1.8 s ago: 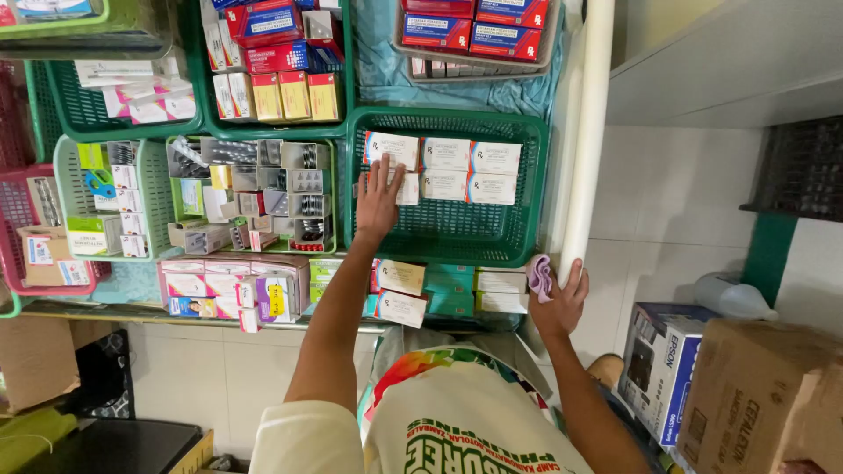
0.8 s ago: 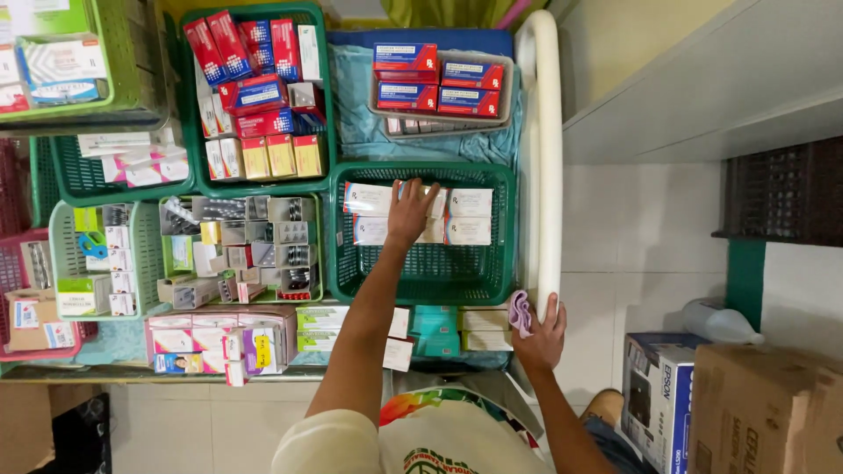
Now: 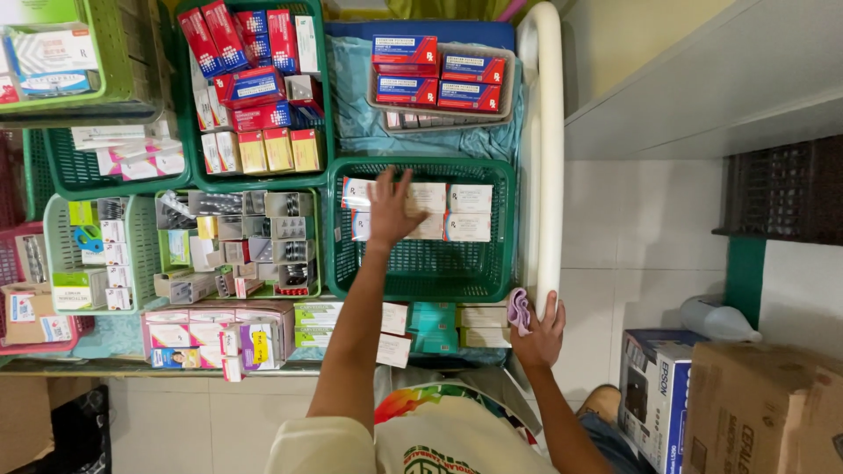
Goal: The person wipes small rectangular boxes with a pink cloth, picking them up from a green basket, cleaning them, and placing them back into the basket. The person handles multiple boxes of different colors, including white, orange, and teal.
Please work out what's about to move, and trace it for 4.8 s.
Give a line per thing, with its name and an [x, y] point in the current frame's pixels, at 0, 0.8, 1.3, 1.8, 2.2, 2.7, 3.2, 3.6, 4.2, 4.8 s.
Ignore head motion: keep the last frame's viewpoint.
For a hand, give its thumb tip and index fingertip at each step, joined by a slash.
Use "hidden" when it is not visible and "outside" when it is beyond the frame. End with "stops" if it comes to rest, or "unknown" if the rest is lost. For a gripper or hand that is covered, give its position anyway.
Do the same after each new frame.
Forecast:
pink cloth: [520, 311] [521, 310] [517, 308] [526, 317] [461, 324] [461, 299] [529, 279] [460, 337] [492, 306] [513, 279]
white and orange medicine box: [393, 350] [393, 350] [398, 351] [405, 358] [451, 297] [461, 349] [469, 297] [465, 310] [459, 300] [474, 321]
left hand: [426, 215]/[410, 169] [398, 241]/[388, 213] [398, 362]/[401, 340] [403, 372]/[404, 334] [437, 293]/[442, 267] [464, 301]/[458, 266] [454, 284]/[447, 251] [460, 301]/[460, 266] [433, 277]/[455, 265] [445, 288]/[463, 284]
right hand: [516, 318]/[525, 303] [515, 317]/[525, 308] [511, 321]/[520, 302] [512, 321]/[532, 306] [464, 346]/[471, 312] [471, 326]/[467, 289] [522, 288]/[520, 264] [457, 359]/[466, 321] [479, 321]/[507, 280] [493, 296]/[507, 274]

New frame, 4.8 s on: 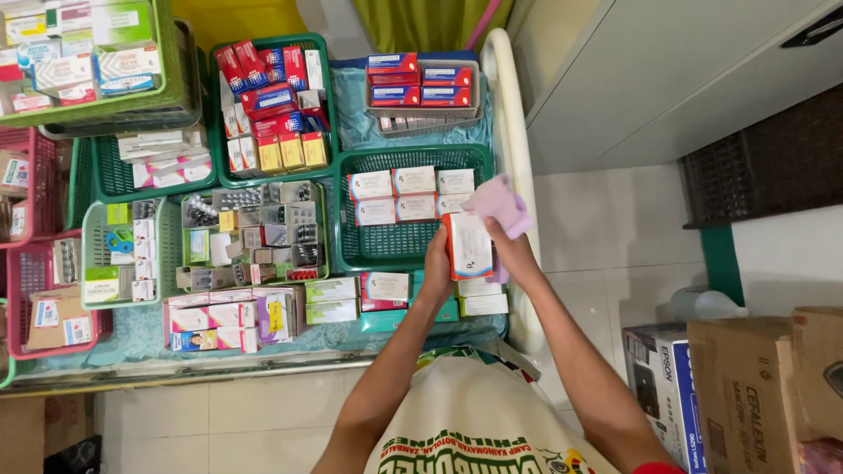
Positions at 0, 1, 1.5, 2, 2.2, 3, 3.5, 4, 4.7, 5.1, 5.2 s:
pink cloth: [499, 209] [492, 253] [455, 231] [447, 256] [462, 209] [491, 204] [455, 268] [501, 223] [498, 273] [504, 254] [502, 254]
white and orange medicine box: [469, 245] [456, 234] [453, 268] [449, 222] [451, 243] [463, 236] [441, 228] [457, 249] [467, 246] [474, 200] [476, 197]
left hand: [442, 226]/[457, 225] [431, 218]/[427, 203] [446, 241]/[457, 240] [433, 231]/[443, 224] [450, 221]/[443, 213] [466, 231]/[451, 201] [422, 226]/[435, 226] [452, 241]/[453, 232] [482, 263]/[466, 238] [466, 218]/[478, 183] [467, 212]/[480, 178]
right hand: [483, 221]/[494, 211] [480, 266]/[494, 227] [464, 257]/[459, 211] [456, 284]/[440, 238] [462, 228]/[476, 191] [478, 213]/[490, 201] [460, 286]/[460, 243] [484, 225]/[486, 224] [474, 284]/[485, 263] [500, 260]/[514, 232] [500, 257]/[508, 239]

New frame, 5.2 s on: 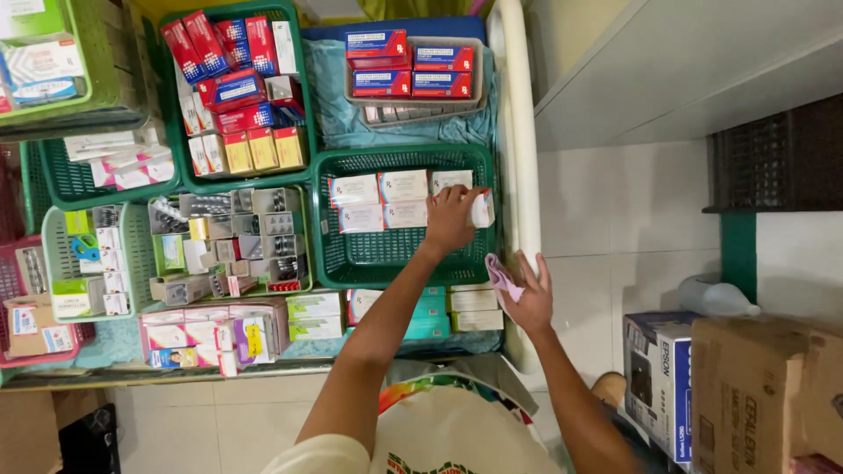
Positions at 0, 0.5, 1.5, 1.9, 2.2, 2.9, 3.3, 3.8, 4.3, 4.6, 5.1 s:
pink cloth: [502, 276] [501, 267] [513, 271] [484, 305] [480, 321] [481, 339] [494, 339] [473, 345] [491, 352] [486, 327] [478, 330]
white and orange medicine box: [476, 208] [455, 192] stops
left hand: [465, 224]/[481, 186] [543, 180]/[559, 143] [472, 296]/[477, 284] [486, 323]/[471, 281] [461, 307]/[457, 290] [420, 315]/[438, 282] [454, 338]/[455, 330] [463, 337]/[464, 331] [454, 370]/[460, 348] [436, 335]/[435, 317] [457, 352]/[449, 300]
right hand: [500, 280]/[509, 260] [497, 272]/[506, 256] [513, 278]/[523, 262] [501, 285]/[488, 298] [489, 320]/[487, 298] [518, 342]/[517, 329] [524, 320]/[522, 316] [497, 322]/[496, 305] [501, 326]/[496, 298] [515, 333]/[506, 290] [492, 318]/[491, 322]

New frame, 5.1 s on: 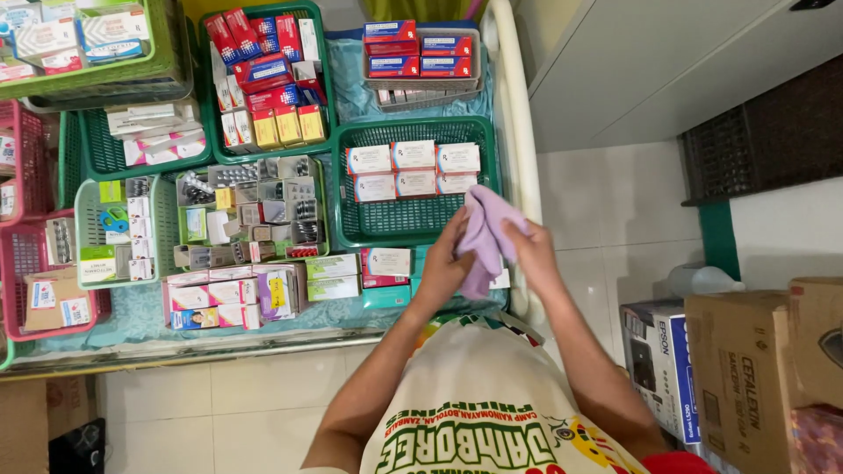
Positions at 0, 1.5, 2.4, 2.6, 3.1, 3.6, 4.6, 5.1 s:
pink cloth: [489, 234] [438, 227] [451, 224] [452, 226] [431, 228] [436, 229] [467, 245] [457, 258]
left hand: [471, 257]/[462, 207] [404, 208]/[446, 204] [380, 219]/[435, 200] [375, 220]/[431, 200] [395, 219]/[437, 206] [409, 221]/[438, 213] [436, 212]/[447, 211] [436, 224]/[463, 229]
right hand: [501, 223]/[499, 229] [425, 266]/[429, 228] [462, 212]/[471, 223] [463, 220]/[471, 224] [440, 241]/[457, 221] [448, 242]/[447, 222] [483, 237]/[484, 224] [452, 315]/[441, 273]

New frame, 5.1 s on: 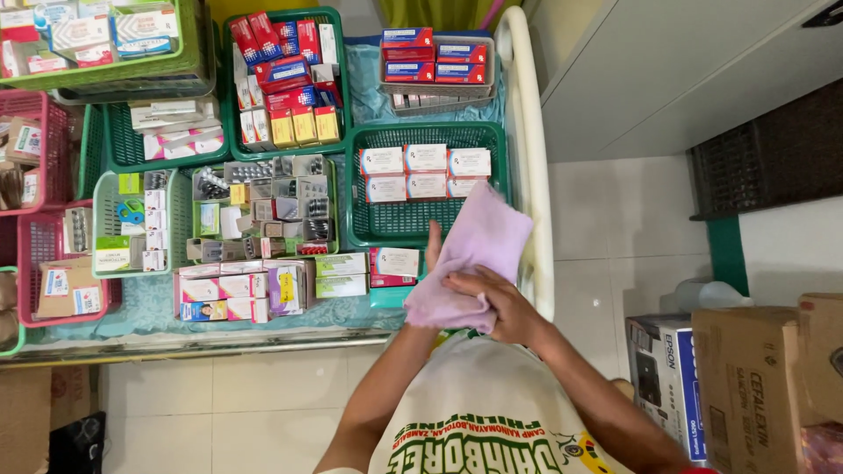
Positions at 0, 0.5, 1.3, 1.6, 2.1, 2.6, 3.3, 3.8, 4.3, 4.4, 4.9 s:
pink cloth: [472, 258] [494, 244] [516, 277] [518, 269] [488, 229] [472, 218] [507, 228] [507, 231] [485, 230] [495, 217] [484, 243]
white and orange medicine box: [396, 262] [396, 262] [399, 267] [399, 266] [420, 241] [457, 197] [472, 205] [477, 223] [480, 257] [501, 255] [498, 241]
left hand: [451, 224]/[478, 230] [460, 244]/[477, 239] [400, 282]/[410, 257] [402, 278]/[410, 254] [476, 224]/[474, 205] [424, 205]/[463, 192] [458, 206]/[444, 188] [480, 247]/[447, 203] [498, 293]/[474, 222] [505, 301]/[482, 221] [492, 286]/[463, 213]
right hand: [465, 314]/[455, 272] [518, 242]/[556, 209] [524, 267]/[528, 262] [535, 262]/[534, 258] [464, 268]/[473, 239] [460, 268]/[457, 232] [486, 257]/[508, 221] [489, 256]/[509, 229] [482, 268]/[475, 235] [493, 247]/[485, 215] [482, 280]/[475, 247]

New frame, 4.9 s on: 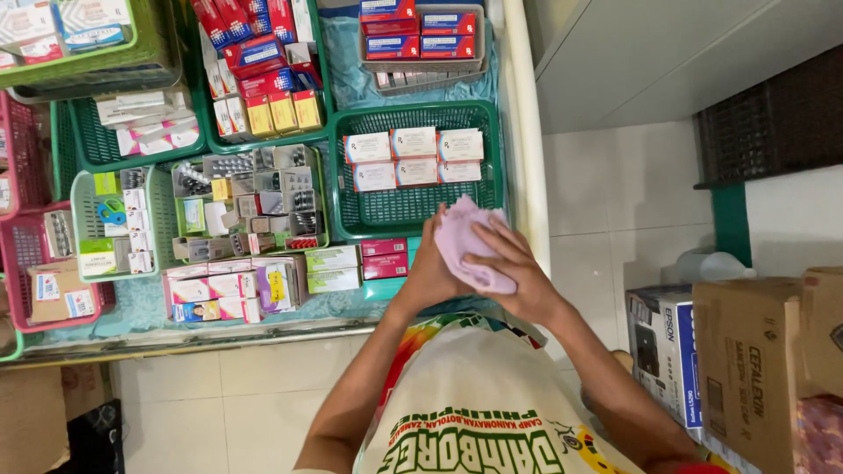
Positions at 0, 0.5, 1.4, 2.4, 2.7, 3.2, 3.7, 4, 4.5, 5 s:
pink cloth: [472, 244] [513, 251] [470, 240] [506, 237] [481, 244] [479, 232] [514, 242] [496, 252] [529, 275] [531, 296]
white and orange medicine box: [483, 249] [478, 235] hidden [467, 240] [452, 249] [477, 271] [462, 240] [435, 237] [391, 202] [379, 184]
left hand: [482, 286]/[450, 210] [506, 288]/[461, 196] [479, 293]/[476, 230] [468, 248]/[447, 217] [469, 260]/[446, 232] [481, 302]/[475, 246] [433, 254]/[428, 232] [423, 242]/[400, 237] [380, 198]/[366, 200] [364, 192]/[366, 193]
right hand: [471, 283]/[463, 249] [516, 242]/[495, 233] [463, 284]/[455, 244] [490, 250]/[497, 246] [474, 271]/[480, 242] [492, 235]/[476, 240] [513, 226]/[516, 233] [501, 234]/[503, 240] [529, 260]/[534, 267] [531, 284]/[532, 288]

